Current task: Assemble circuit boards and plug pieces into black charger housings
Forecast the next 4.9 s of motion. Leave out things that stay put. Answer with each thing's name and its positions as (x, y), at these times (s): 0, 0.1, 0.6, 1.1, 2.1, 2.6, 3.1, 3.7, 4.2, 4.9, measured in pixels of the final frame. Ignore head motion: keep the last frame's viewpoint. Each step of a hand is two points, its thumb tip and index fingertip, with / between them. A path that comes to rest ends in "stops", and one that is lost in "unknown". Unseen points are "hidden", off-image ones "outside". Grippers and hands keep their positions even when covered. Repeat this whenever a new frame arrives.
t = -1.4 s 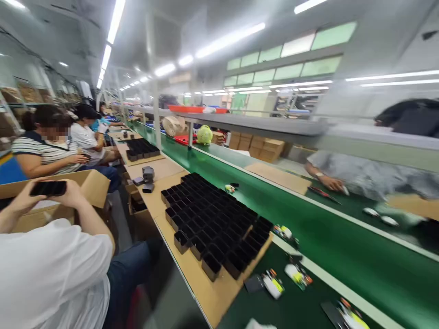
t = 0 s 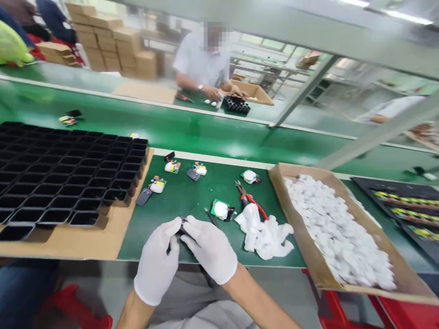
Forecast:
black charger housing: (181, 229) (181, 230) (183, 226) (191, 230) (189, 229) (188, 243) (198, 229) (194, 226) (193, 226) (203, 245)
circuit board with white pad and plug piece: hidden hidden hidden hidden hidden (196, 235) (208, 225) (204, 222) (205, 222) (213, 245)
red and black pliers: (248, 199) (248, 199) (248, 199) (248, 199) (248, 199) (248, 199) (249, 200) (235, 195) (264, 179) (254, 263)
left hand: (172, 236)/(182, 223) (173, 236)/(182, 224) (168, 234)/(169, 220) (160, 223)/(160, 210) (185, 240)/(182, 213) (187, 247)/(193, 224) (203, 238)/(202, 215) (197, 234)/(196, 210) (197, 235)/(197, 211) (194, 254)/(214, 222)
right hand: (183, 235)/(180, 225) (181, 236)/(180, 225) (183, 235)/(181, 226) (191, 229)/(189, 221) (187, 231)/(196, 215) (199, 227)/(197, 224) (254, 201)/(253, 202) (241, 205)/(242, 203) (264, 179)/(253, 180) (258, 267)/(261, 271)

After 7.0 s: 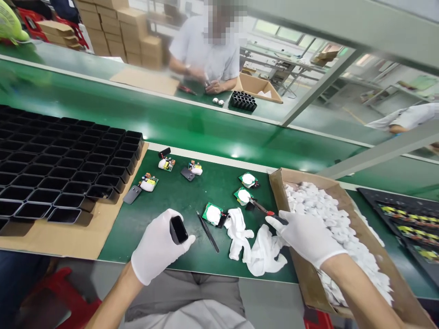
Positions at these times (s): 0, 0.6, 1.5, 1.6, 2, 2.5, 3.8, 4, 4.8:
black charger housing: (178, 229) (170, 231) (160, 218) (162, 220) (165, 226) (163, 228) (166, 258) (166, 262) (176, 257)
circuit board with white pad and plug piece: (166, 164) (166, 164) (170, 150) (182, 157) (176, 217) (171, 224) (153, 250) (156, 260) (196, 255)
red and black pliers: (269, 214) (271, 207) (258, 202) stops
left hand: (188, 234)/(181, 224) (178, 237)/(169, 216) (171, 233)/(159, 202) (171, 236)/(160, 202) (177, 240)/(165, 203) (178, 236)/(169, 205) (173, 274)/(160, 225) (171, 286)/(164, 231) (192, 274)/(178, 230)
right hand: (270, 217)/(280, 229) (269, 212)/(275, 219) (166, 152)/(168, 158) (175, 151)/(176, 163) (172, 228)/(170, 200) (165, 240)/(169, 212) (175, 219)/(172, 208) (177, 237)/(177, 221) (185, 297)/(189, 231)

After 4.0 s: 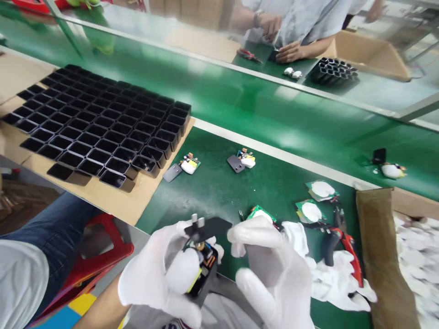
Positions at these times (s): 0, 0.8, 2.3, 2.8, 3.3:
black charger housing: (204, 279) (217, 278) (210, 270) (207, 267) (209, 273)
circuit board with white pad and plug piece: (191, 268) (249, 293) hidden (223, 271) (234, 285)
left hand: (210, 319)/(204, 234) (235, 308)/(226, 246) (234, 308)/(224, 243) (223, 296)/(220, 239) (228, 307)/(222, 247)
right hand: (231, 264)/(232, 239) outside/(241, 252) unknown

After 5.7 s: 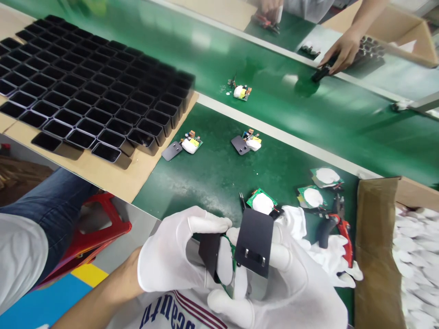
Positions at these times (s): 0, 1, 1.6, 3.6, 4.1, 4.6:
black charger housing: (209, 253) (202, 213) (207, 201) (201, 211) (205, 207) (205, 204)
circuit board with white pad and plug piece: (226, 261) (209, 212) (211, 202) hidden (203, 197) (205, 200)
left hand: (230, 289)/(229, 228) (216, 224)/(199, 195) (179, 207)/(179, 191) (372, 193)/(372, 167) (225, 221)/(232, 197) unknown
right hand: (213, 283)/(231, 245) (207, 231)/(210, 209) (209, 213)/(206, 195) (198, 218)/(201, 197) (200, 211)/(198, 191) (204, 212)/(209, 193)

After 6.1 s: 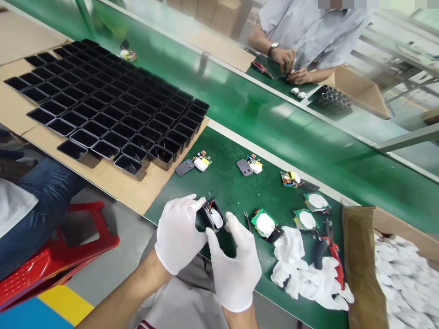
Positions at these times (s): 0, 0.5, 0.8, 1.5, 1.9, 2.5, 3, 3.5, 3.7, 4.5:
black charger housing: (213, 218) (247, 220) (255, 227) (227, 222) (222, 222) (214, 230) (235, 250) (227, 248) (224, 238) (221, 238)
circuit board with white pad and plug piece: (215, 218) (221, 219) (223, 220) (231, 222) (227, 223) (228, 228) (229, 237) (230, 248) (225, 237) (224, 239)
red and black pliers: (328, 242) (328, 242) (328, 242) (328, 242) (328, 242) (328, 242) (328, 242) (328, 242) (331, 251) outside
left hand: (203, 214)/(203, 201) (213, 239)/(201, 199) (215, 236)/(205, 201) (206, 225)/(208, 204) (205, 225)/(207, 204) (211, 234)/(214, 212) (237, 258)/(237, 228) (223, 245)/(226, 229) (226, 244)/(221, 224) (221, 241)/(221, 224)
right hand: (214, 224)/(225, 213) (233, 235)/(249, 214) (234, 235)/(236, 213) (230, 229)/(225, 217) (227, 232)/(222, 220) (225, 235)/(225, 223) (236, 249)/(211, 240) (249, 260)/(250, 244) (330, 258)/(328, 260) outside/(428, 257)

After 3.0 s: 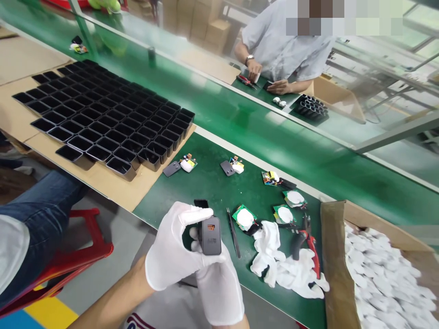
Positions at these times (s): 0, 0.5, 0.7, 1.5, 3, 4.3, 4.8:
black charger housing: (211, 236) (206, 236) (205, 229) (203, 229) (205, 232) (195, 217) (194, 219)
circuit board with white pad and plug piece: (208, 227) (209, 236) (207, 227) (205, 229) (213, 229) (298, 228) (312, 233)
red and black pliers: (305, 235) (305, 235) (311, 243) (407, 257) (236, 255) (329, 273) (328, 273)
left hand: (213, 243)/(209, 212) (204, 234)/(206, 219) (207, 234)/(202, 216) (203, 232)/(202, 216) (200, 230)/(208, 220) (203, 219)/(200, 209) (202, 221)/(199, 211)
right hand: (213, 235)/(193, 230) (224, 245)/(226, 232) (302, 245)/(301, 247) (434, 275)/(373, 235) (232, 258)/(235, 263) (331, 275)/(339, 297) (332, 276)/(324, 299)

